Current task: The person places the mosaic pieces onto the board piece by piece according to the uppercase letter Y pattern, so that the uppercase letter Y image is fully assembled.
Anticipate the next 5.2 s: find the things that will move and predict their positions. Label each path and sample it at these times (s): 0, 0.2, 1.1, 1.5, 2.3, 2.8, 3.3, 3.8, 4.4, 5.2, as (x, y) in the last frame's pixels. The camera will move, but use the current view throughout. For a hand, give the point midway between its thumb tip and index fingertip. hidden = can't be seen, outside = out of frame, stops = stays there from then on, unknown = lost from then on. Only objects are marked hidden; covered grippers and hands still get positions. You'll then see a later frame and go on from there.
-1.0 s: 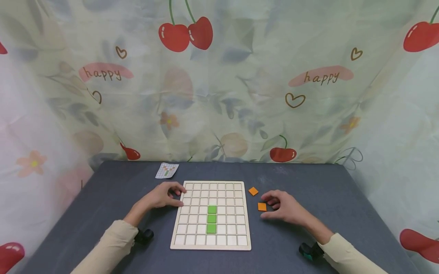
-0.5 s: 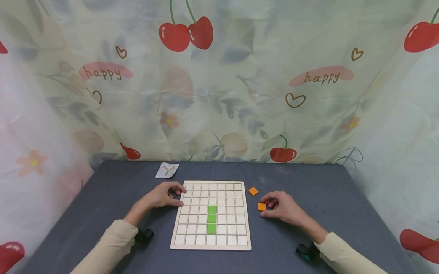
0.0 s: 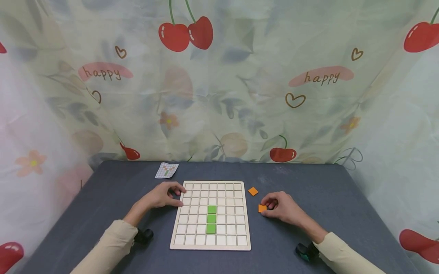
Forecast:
orange square mosaic tile: (263, 209) (263, 208) (256, 204) (249, 202) (224, 199) (212, 195) (203, 192) (198, 192) stops
right hand: (260, 207) (260, 207) (254, 203) (248, 201) (223, 198) (212, 194) (202, 191) (198, 190) stops

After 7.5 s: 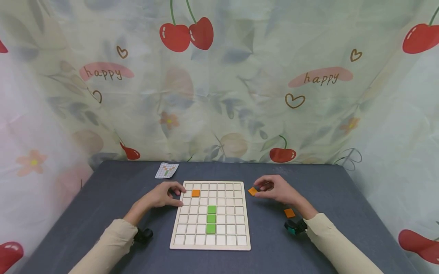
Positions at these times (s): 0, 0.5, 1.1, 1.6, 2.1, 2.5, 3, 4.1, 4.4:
orange square mosaic tile: (252, 191) (252, 191) (253, 191) (252, 192) (252, 192) (252, 192) (253, 190) (237, 194) (227, 196)
right hand: (254, 189) (252, 188) (251, 189) (251, 190) (251, 190) (251, 190) (251, 190) (235, 194) (226, 195)

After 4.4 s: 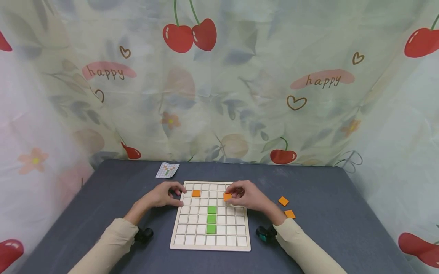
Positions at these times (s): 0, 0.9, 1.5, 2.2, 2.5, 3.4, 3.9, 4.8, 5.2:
orange square mosaic tile: (228, 197) (212, 200) (206, 200) stops
right hand: (226, 196) (211, 198) (205, 198) (203, 199) (204, 199) (203, 199) (211, 195) (249, 196) (266, 196)

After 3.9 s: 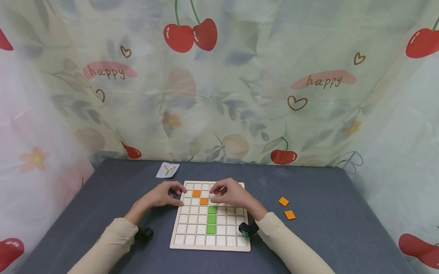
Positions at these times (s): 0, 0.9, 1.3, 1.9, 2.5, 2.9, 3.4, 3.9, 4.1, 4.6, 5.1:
orange square mosaic tile: (290, 215) (290, 215) (290, 215) (290, 215) (290, 215) (290, 215) (290, 216) (289, 213) (287, 213) (278, 209) (266, 208)
right hand: (211, 195) (249, 196) (266, 196) (282, 202) (286, 210) (286, 211) (287, 212) (285, 212) (283, 211) (275, 208) (264, 206)

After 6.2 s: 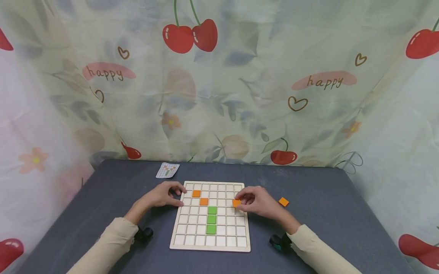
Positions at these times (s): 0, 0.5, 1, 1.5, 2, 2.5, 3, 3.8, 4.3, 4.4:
orange square mosaic tile: (237, 203) (226, 200) (223, 200) stops
right hand: (235, 202) (226, 199) (221, 199) (221, 200) (220, 200) (221, 200) (233, 197) (260, 199) (272, 197) (276, 197)

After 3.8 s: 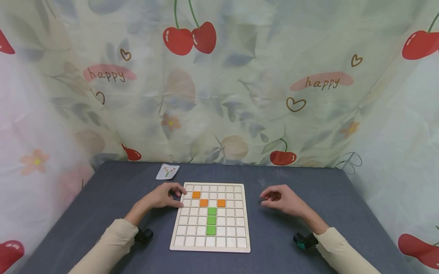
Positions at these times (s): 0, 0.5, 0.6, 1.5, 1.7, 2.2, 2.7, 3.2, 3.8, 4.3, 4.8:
orange square mosaic tile: (282, 202) (282, 202) (282, 202) (282, 201) (283, 201) (279, 199) (269, 198) (257, 198) (245, 196) (236, 194) (231, 196)
right hand: (259, 199) (272, 197) (275, 198) (279, 200) (279, 200) (278, 199) (268, 197) (256, 197) (244, 194) (235, 193) (230, 194)

